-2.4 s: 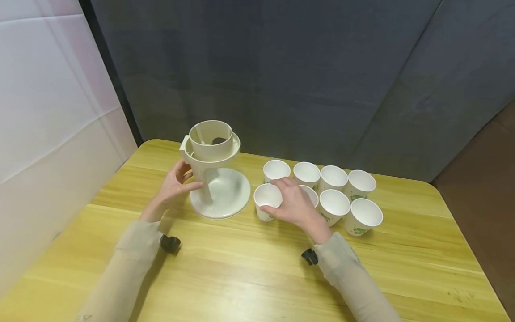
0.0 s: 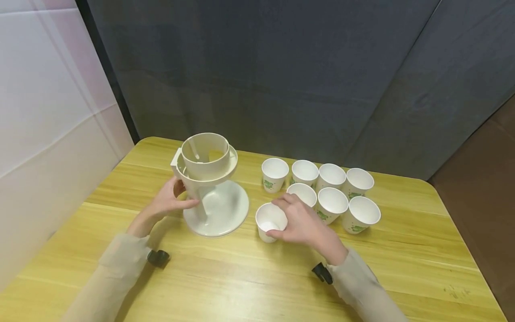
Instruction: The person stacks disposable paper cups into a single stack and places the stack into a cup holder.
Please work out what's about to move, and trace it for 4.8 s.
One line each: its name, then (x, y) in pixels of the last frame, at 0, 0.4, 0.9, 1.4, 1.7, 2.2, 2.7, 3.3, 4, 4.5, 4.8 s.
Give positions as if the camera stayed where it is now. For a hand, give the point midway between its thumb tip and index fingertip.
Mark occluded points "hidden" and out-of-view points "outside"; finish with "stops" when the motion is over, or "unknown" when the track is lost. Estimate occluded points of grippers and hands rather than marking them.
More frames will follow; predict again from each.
white paper cup: (270, 222) (275, 226) (283, 231) stops
left hand: (188, 187) (188, 186) (188, 187) (184, 184) (176, 187) (172, 202) (191, 215) (233, 225) (265, 226) (269, 226) (270, 226)
right hand: (259, 218) (263, 221) (271, 227) (274, 228) (282, 222) (302, 216) (319, 214) (347, 212) (354, 210) stops

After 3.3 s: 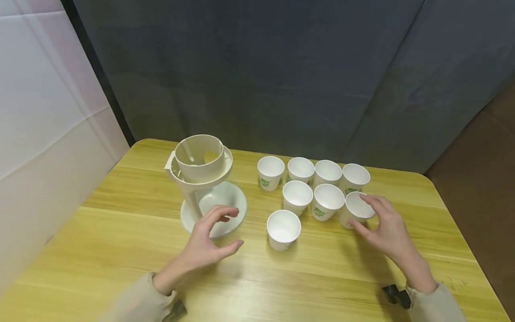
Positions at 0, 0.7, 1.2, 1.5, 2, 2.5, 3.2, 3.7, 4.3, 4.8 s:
white paper cup: (357, 210) (357, 210) (358, 210) (358, 209) (359, 209) (360, 211) (366, 214) (356, 220) (345, 225) (331, 227)
left hand: (230, 225) (263, 225) (267, 225) (268, 225) stops
right hand: (343, 209) (350, 206) (349, 206) (349, 205) (348, 205) (350, 207) (354, 211) (346, 218) (335, 224) (321, 224)

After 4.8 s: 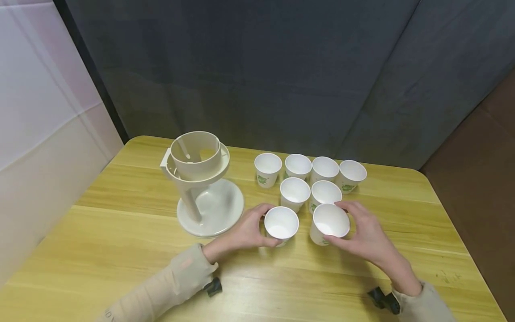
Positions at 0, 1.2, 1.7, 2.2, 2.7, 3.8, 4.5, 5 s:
white paper cup: (281, 226) (281, 226) (279, 229) (278, 232) (279, 237) (281, 237) stops
white paper cup: (330, 224) (313, 202) (296, 205) (289, 210) (284, 218) (282, 222) stops
right hand: (319, 221) (300, 202) (284, 206) (276, 210) (272, 219) (270, 223) (297, 209) (320, 198)

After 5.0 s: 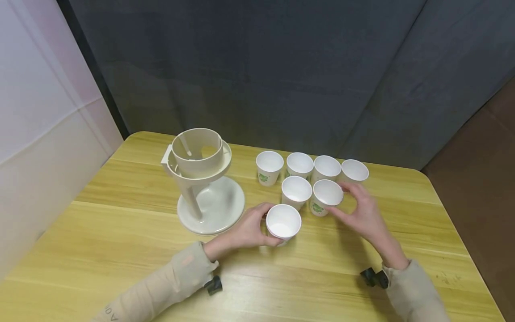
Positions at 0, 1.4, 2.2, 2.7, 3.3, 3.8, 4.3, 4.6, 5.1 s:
white paper cup: (326, 198) (325, 196) (325, 196) (326, 198) (330, 203) (328, 211) (324, 218) stops
right hand: (321, 197) (318, 195) (315, 193) (317, 195) (321, 200) (320, 209) (315, 217) stops

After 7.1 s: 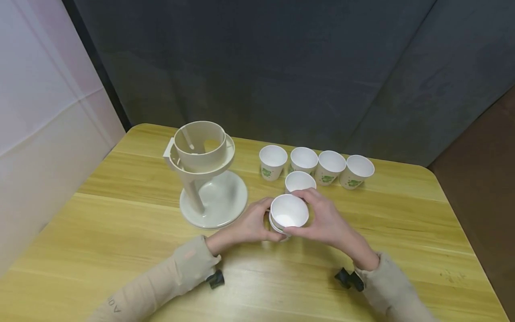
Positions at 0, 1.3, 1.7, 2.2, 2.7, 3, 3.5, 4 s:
right hand: (276, 214) (274, 218) (286, 213) (303, 194) (303, 186) (299, 186) (294, 186) unknown

